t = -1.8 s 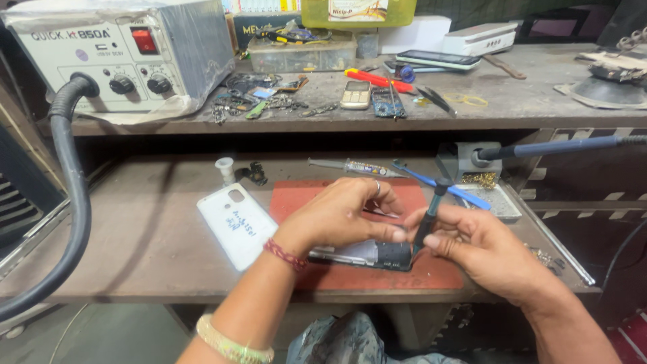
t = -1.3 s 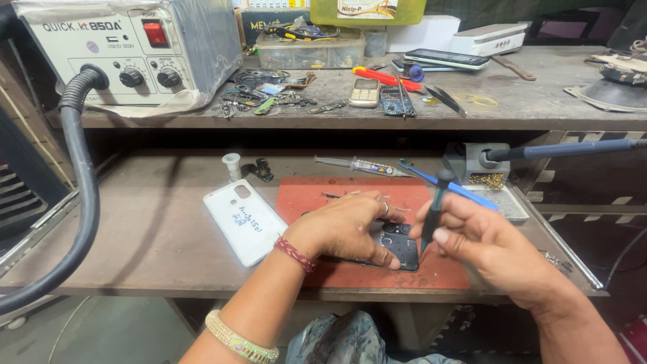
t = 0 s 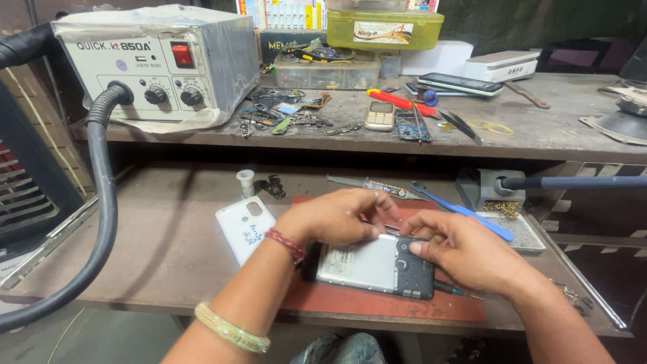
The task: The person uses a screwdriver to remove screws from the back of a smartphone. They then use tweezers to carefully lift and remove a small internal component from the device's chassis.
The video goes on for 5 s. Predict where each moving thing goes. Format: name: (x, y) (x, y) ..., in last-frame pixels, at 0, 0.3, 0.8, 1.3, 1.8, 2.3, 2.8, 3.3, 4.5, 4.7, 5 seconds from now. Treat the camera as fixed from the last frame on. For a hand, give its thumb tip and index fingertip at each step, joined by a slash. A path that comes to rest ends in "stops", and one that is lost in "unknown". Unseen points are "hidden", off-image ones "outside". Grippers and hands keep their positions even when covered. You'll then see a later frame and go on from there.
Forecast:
black smartphone with exposed battery: (368, 263) (364, 265) (361, 258) (345, 251) (340, 232) (353, 259) (378, 279) (376, 272) stops
dark metal tweezers: (394, 230) (394, 230) (394, 230) (389, 225) (397, 211) (410, 209) (393, 200) (371, 195) (358, 180) (355, 182) (351, 183)
left hand: (376, 236)/(398, 220) (353, 238)/(375, 233) (348, 228)/(370, 228) (339, 219)/(360, 220) (328, 207)/(347, 205) (341, 226)/(369, 228) (367, 242)/(385, 238) (335, 253)/(344, 234) (325, 244)/(344, 225) (327, 240)/(342, 219) (322, 237)/(338, 219)
right hand: (405, 248)/(399, 239) (412, 231)/(406, 227) (401, 218)/(401, 211) (399, 224)/(384, 220) (411, 218)/(408, 212) (421, 221)/(424, 217) (401, 214)/(403, 211) (374, 210)/(376, 206) (355, 196)/(357, 193) (353, 199)/(353, 194) (350, 199)/(348, 192)

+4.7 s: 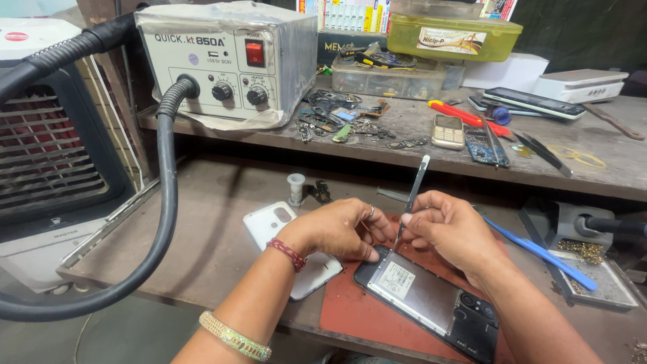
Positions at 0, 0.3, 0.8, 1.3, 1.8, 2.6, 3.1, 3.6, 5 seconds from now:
dark metal tweezers: (410, 202) (405, 203) (400, 205) (414, 205) (467, 216) (477, 224) (481, 220) (469, 257) (481, 296)
left hand: (374, 261)/(391, 240) (369, 258)/(386, 240) (372, 257)/(382, 244) (379, 250)/(377, 246) (391, 263)/(378, 253) (405, 268)/(400, 236) (404, 270)/(406, 250) (396, 290)/(415, 256) (379, 300)/(419, 266)
right hand: (406, 220)/(405, 214) (402, 220)/(399, 212) (397, 220)/(392, 217) (409, 220)/(405, 216) (448, 228)/(448, 220) (452, 230)/(449, 226) (456, 223)/(452, 220) (464, 259)/(462, 239) (460, 323)/(441, 283)

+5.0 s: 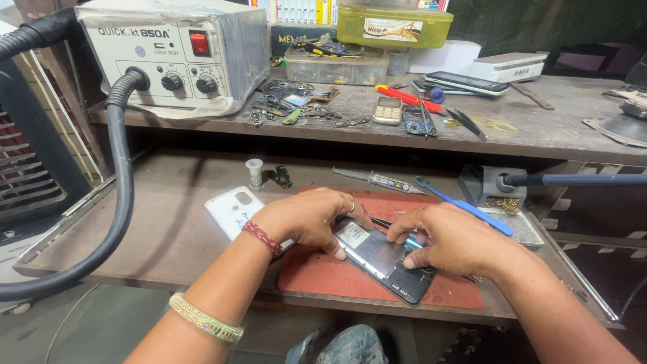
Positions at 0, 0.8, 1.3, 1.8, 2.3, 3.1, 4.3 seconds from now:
black and teal precision screwdriver: (417, 241) (434, 260) (413, 212) (404, 216) (408, 220) (416, 227) (420, 228)
left hand: (336, 261)/(369, 228) (343, 258)/(370, 224) (358, 265)/(383, 227) (359, 264)/(383, 230) (375, 241)/(388, 211) (437, 208)/(438, 189) (436, 226)/(415, 206)
right hand: (404, 271)/(389, 240) (417, 255)/(417, 239) (416, 206)/(414, 202) (406, 212)/(402, 208) (414, 220)/(396, 202) (423, 222)/(410, 207) (428, 237)/(413, 231)

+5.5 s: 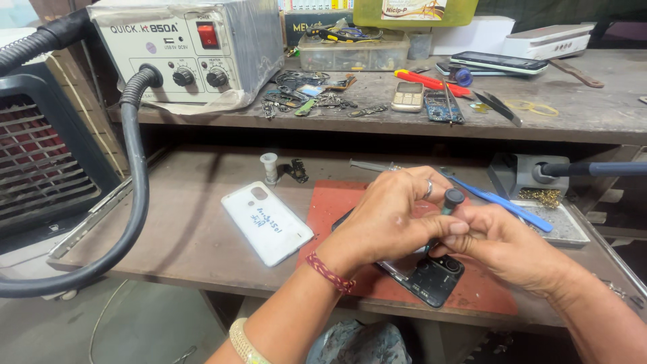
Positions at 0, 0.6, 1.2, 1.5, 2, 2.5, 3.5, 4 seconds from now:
black and teal precision screwdriver: (440, 227) (419, 223) (438, 221) (437, 218) (436, 224) (430, 220) (446, 222) (430, 216)
left hand: (463, 229)/(451, 203) (463, 225)/(435, 193) (463, 221)/(436, 200) (472, 227)/(417, 201) (444, 215)/(442, 196) (445, 225)/(435, 186) (444, 213)/(467, 208) (448, 231)/(416, 211)
right hand: (447, 241)/(436, 240) (423, 233)/(420, 224) (431, 237)/(414, 230) (435, 235)/(445, 233) (439, 235)/(427, 231) (431, 239)/(435, 240) (445, 238)/(422, 213) (424, 243)/(424, 233)

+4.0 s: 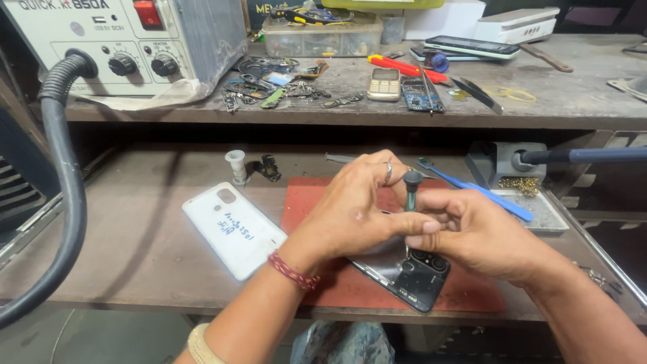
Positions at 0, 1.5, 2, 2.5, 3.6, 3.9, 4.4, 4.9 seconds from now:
left hand: (430, 230)/(396, 209) (419, 198)/(428, 194) (430, 222)/(396, 196) (444, 204)/(433, 188) (438, 201)/(441, 189) (429, 205)/(438, 192) (432, 211)/(424, 197) (416, 220)/(412, 206)
right hand: (404, 240)/(403, 230) (414, 236)/(400, 226) (423, 233)/(431, 243) (409, 230)/(398, 229) (413, 234)/(397, 232) (420, 227)/(397, 225) (408, 231)/(404, 233) (412, 228)/(394, 233)

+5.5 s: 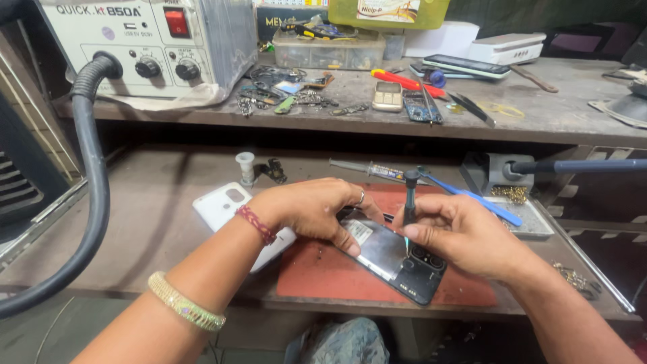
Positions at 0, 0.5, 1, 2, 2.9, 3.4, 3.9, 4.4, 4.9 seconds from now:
black and teal precision screwdriver: (409, 212) (414, 215) (458, 207) (474, 216) (475, 217) (472, 218) (467, 215) (469, 212) (470, 219)
black smartphone with exposed battery: (386, 256) (382, 258) (425, 253) (427, 246) (425, 240) stops
left hand: (352, 258)/(379, 222) (344, 269)/(384, 227) (389, 267)/(416, 214) (419, 249)/(445, 233) (425, 180)/(464, 174) (465, 159)/(485, 145) (476, 201)/(494, 194) (483, 227)/(455, 202) (476, 218)/(487, 217)
right hand: (405, 235)/(397, 233) (409, 232)/(402, 230) (452, 225)/(441, 221) (470, 233)/(459, 221) (468, 236)/(459, 226) (467, 234)/(453, 230) (466, 234)/(446, 228) (454, 243)/(478, 247) (462, 241)/(462, 243)

